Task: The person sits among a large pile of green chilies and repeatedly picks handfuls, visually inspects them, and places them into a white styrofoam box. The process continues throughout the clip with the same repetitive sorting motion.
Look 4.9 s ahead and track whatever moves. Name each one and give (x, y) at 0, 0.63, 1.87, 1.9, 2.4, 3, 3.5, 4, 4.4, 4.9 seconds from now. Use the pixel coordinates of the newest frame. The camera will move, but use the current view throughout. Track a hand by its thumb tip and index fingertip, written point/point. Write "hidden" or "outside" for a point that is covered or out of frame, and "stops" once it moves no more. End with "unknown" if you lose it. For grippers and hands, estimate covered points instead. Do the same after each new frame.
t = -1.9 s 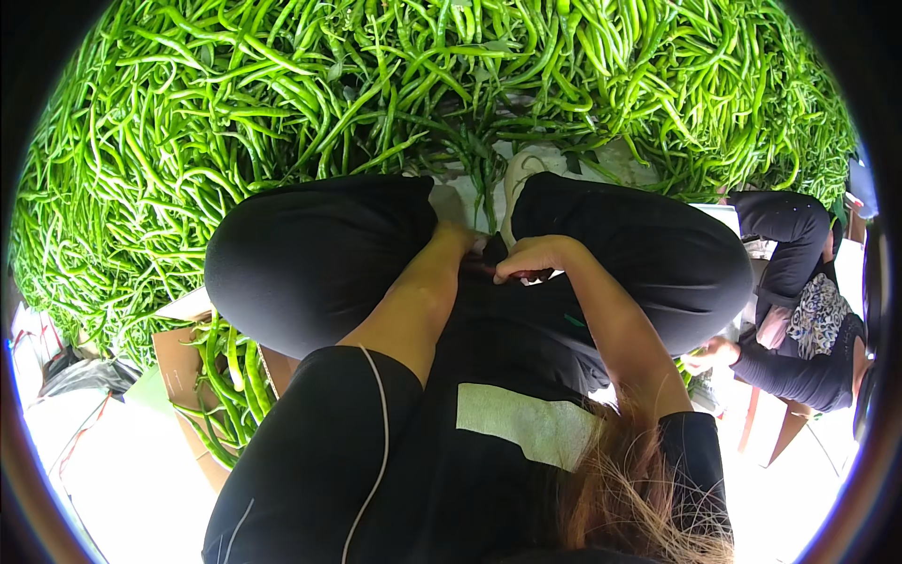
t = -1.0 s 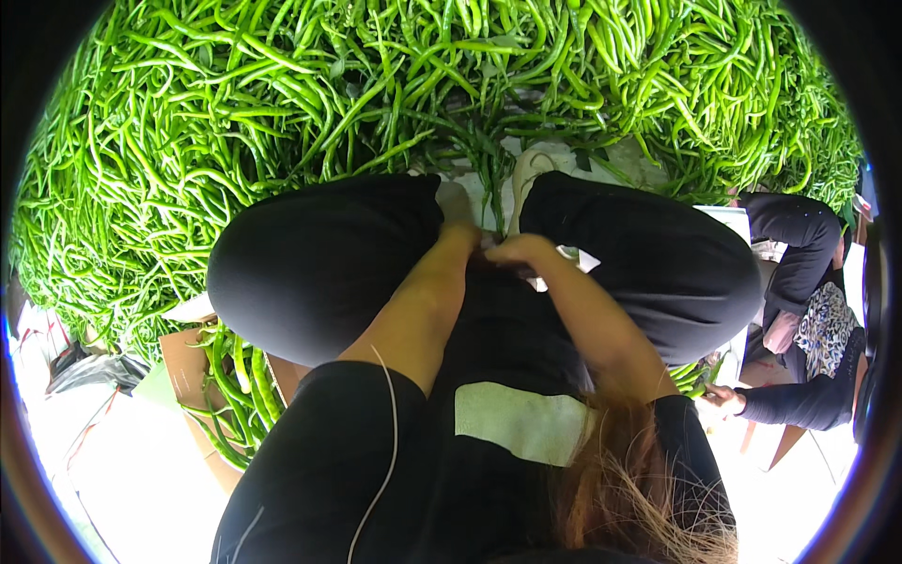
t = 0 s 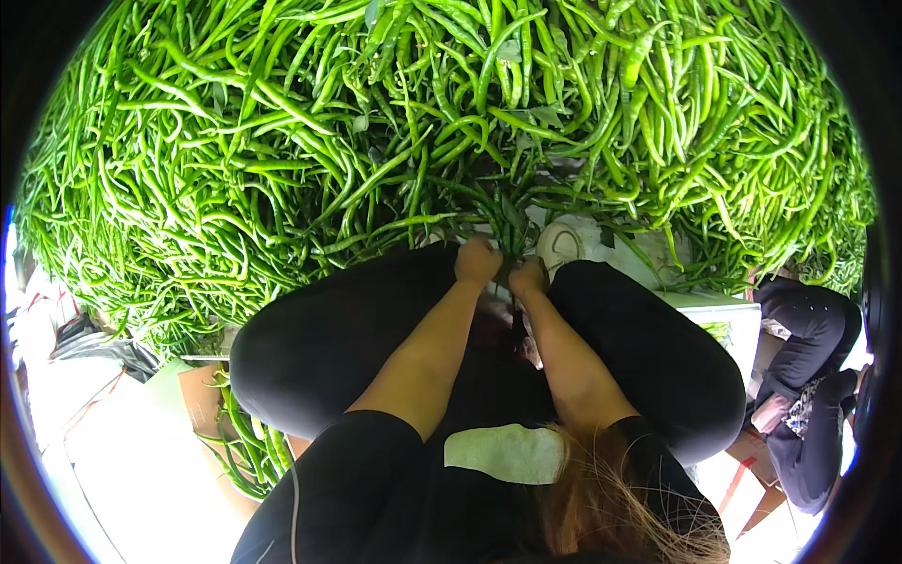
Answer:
bunch of curled green chilies: (506, 228) (481, 248) (197, 495) (201, 494) (206, 503) (157, 493) (177, 524) (270, 503) (278, 505) (278, 505)
bunch of long straight green chilies: hidden (488, 235) (137, 468) (153, 468) (199, 500) (171, 446) (170, 400) (194, 391) (216, 361) (210, 440)
left hand: (498, 254)/(490, 248) (487, 216)/(486, 224) (206, 494)/(200, 465) (209, 494)/(204, 463) (213, 507)/(174, 466) (151, 480)/(145, 473) (200, 513)/(195, 500) (277, 507)/(268, 498) (290, 513)/(287, 511) (195, 500)/(190, 458)
right hand: (514, 265)/(521, 260) (475, 245)/(491, 240) (133, 475)/(131, 460) (139, 478)/(138, 464) (199, 511)/(197, 495) (152, 456)/(149, 435) (120, 405)/(125, 380) (115, 390)/(122, 375) (130, 353)/(139, 337) (142, 448)/(141, 414)

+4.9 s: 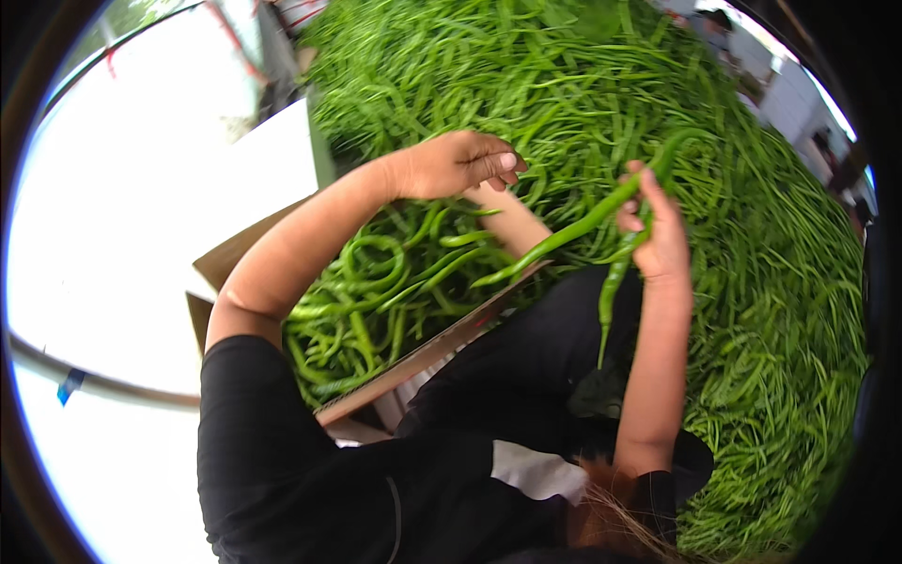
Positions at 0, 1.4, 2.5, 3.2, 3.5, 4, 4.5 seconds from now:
bunch of long straight green chilies: (627, 211) (709, 293) (734, 323) (732, 273) (729, 274) (732, 281) (722, 297)
bunch of bent green chilies: hidden hidden hidden hidden (727, 379) (762, 394) (766, 414)
left hand: (514, 166)/(518, 169) (731, 277)/(727, 291) (737, 314)/(742, 311) (749, 263)/(746, 264) (746, 271)/(744, 270) (748, 286)/(745, 286) (741, 306)/(740, 302)
right hand: (648, 173)/(629, 166) (717, 301)/(704, 304) (744, 344)/(752, 331) (710, 387)/(732, 383) (707, 386)/(731, 379) (752, 390)/(768, 388) (759, 399)/(771, 405)

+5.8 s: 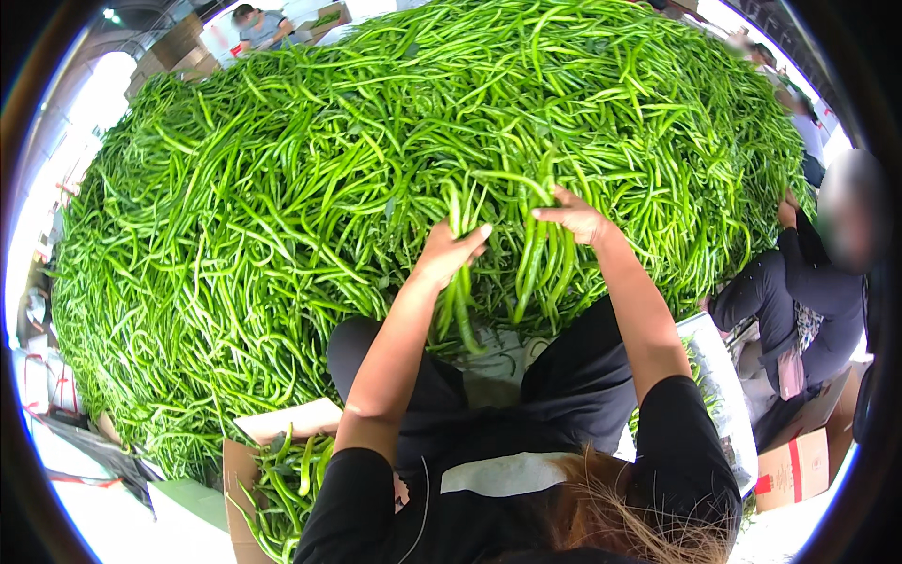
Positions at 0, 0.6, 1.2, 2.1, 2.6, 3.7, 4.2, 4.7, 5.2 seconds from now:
bunch of long straight green chilies: (459, 257) (427, 278) (404, 274) (478, 271) (364, 282) (390, 296) (395, 300) (387, 295) (400, 298)
bunch of bent green chilies: (544, 233) (508, 226) (478, 245) (543, 239) (542, 256) (505, 322) (516, 328) (512, 326) (563, 211)
left hand: (489, 231)/(482, 234) (445, 250)/(442, 239) (422, 242)/(409, 243) (516, 276)/(516, 279) (299, 254)/(300, 241) (336, 274)/(336, 253) (335, 277)/(339, 258) (328, 277)/(332, 257) (365, 260)/(367, 255)
right hand: (534, 213)/(543, 185) (500, 167)/(475, 156) (462, 197)/(444, 203) (528, 179)/(510, 183) (516, 221)/(507, 213) (458, 304)/(442, 277) (470, 321)/(451, 292) (469, 320)/(444, 274) (539, 152)/(532, 143)

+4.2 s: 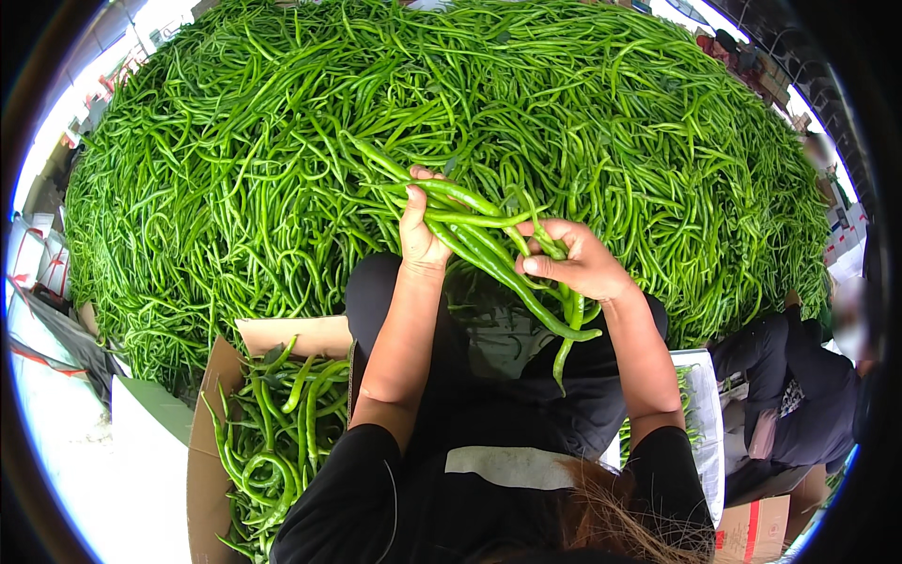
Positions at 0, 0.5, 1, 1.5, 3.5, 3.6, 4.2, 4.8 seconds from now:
bunch of long straight green chilies: (458, 228) (452, 221) (458, 232) (468, 240) (485, 242) (475, 245) (448, 223) (463, 198)
bunch of bent green chilies: (567, 279) (567, 273) (626, 196) (580, 189) (532, 242) (536, 257) (572, 223) (603, 224)
left hand: (410, 188)/(417, 175) (404, 185)/(410, 172) (438, 187)/(440, 184) (457, 208)/(449, 192) (513, 225)/(513, 206) (497, 221)/(494, 203) (469, 180)/(460, 182) (449, 151)/(456, 161)
right hand: (529, 260)/(516, 232) (533, 255)/(517, 212) (620, 140)/(614, 132) (523, 93)/(474, 70) (500, 253)/(507, 167) (515, 252)/(517, 164) (546, 217)/(555, 218) (607, 176)/(583, 180)

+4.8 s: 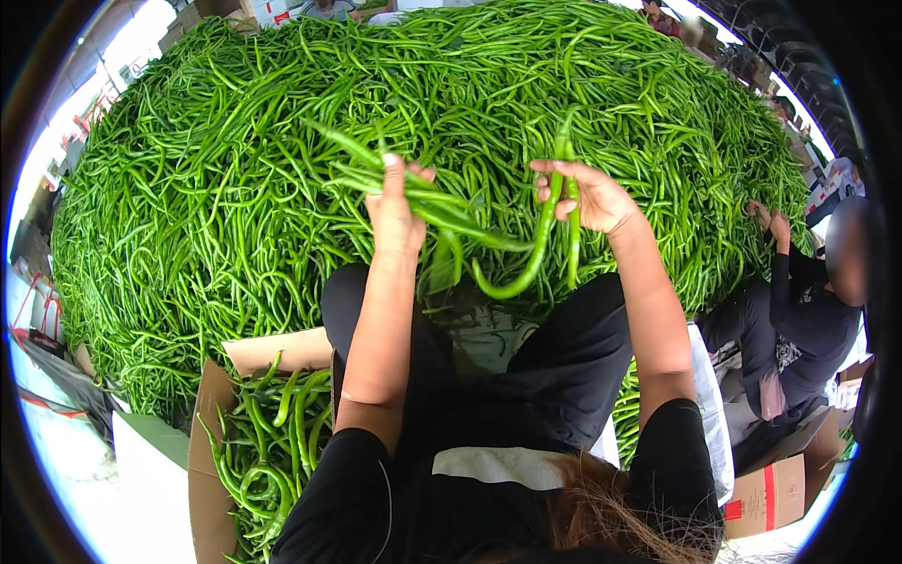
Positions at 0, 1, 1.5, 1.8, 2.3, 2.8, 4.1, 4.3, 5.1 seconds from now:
bunch of long straight green chilies: (420, 202) (455, 242) (425, 242) (376, 249) (457, 254) (464, 253) (710, 432) (704, 527) (647, 489)
bunch of bent green chilies: (560, 209) (324, 416) (273, 403) (271, 489) (255, 483) (255, 483) hidden hidden hidden
left hand: (401, 158)/(410, 168) (415, 197)/(431, 201) (384, 189)/(404, 200) (332, 205)/(347, 213) (404, 191)/(436, 200) (423, 198)/(442, 201) (590, 253)/(596, 244) (599, 285)/(605, 283) (579, 276)/(579, 282)
right hand: (557, 161)/(535, 169) (253, 385)/(265, 388) (299, 428)/(280, 401) (291, 490)/(270, 482) (444, 176)/(439, 164) (471, 239)/(470, 254) (707, 421)/(708, 412) (713, 506)/(708, 507) (655, 456)/(676, 463)

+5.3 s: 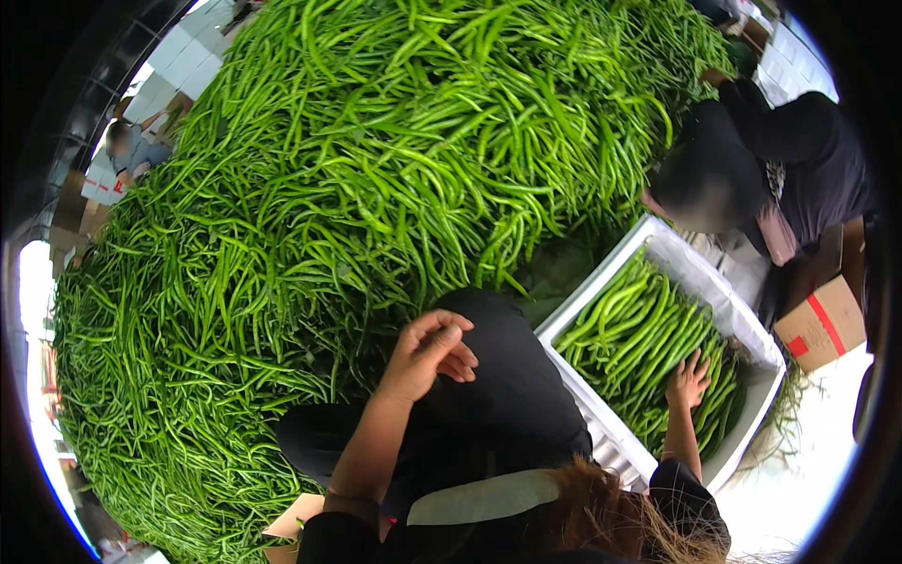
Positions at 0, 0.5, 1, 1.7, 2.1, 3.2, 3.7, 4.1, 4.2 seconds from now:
small bunch of green chilies: hidden (523, 229) (386, 208) (337, 267) (333, 257) hidden (265, 340) (280, 308) (285, 302)
blemished green chili: hidden hidden hidden hidden (355, 135) (214, 374) hidden hidden hidden
left hand: (457, 328)/(467, 328) (448, 323)/(462, 323) (358, 251)/(365, 239) (311, 236)/(328, 247) (305, 227)/(325, 221) (228, 258)/(239, 246) (205, 335)/(216, 317) (236, 286)/(251, 284) (240, 281)/(255, 280)
right hand: (680, 362)/(699, 350) (531, 227)/(531, 220) (417, 217)/(421, 205) (415, 137)/(412, 123) (357, 158)/(367, 124) (174, 279)/(168, 295) (235, 472)/(192, 448) (412, 188)/(409, 185) (446, 154)/(438, 149)

